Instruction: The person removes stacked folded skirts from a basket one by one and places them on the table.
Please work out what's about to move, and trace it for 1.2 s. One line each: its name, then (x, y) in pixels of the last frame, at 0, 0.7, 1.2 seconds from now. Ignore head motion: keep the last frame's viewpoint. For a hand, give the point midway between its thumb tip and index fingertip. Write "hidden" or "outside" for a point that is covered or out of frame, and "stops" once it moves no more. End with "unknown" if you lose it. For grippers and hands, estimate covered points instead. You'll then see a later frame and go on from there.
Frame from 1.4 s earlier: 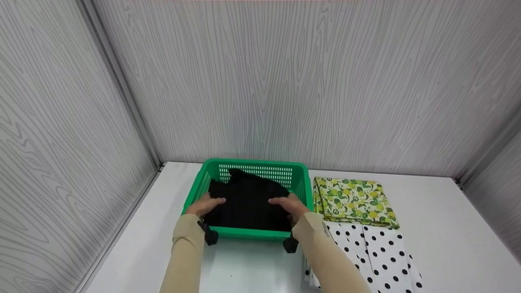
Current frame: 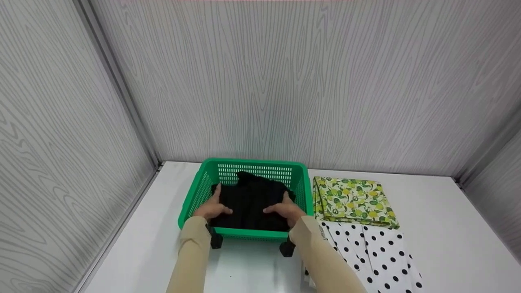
folded black skirt: (252, 204) (253, 198) (270, 187)
left hand: (223, 194) (227, 188) (241, 178)
right hand: (271, 197) (273, 188) (292, 178)

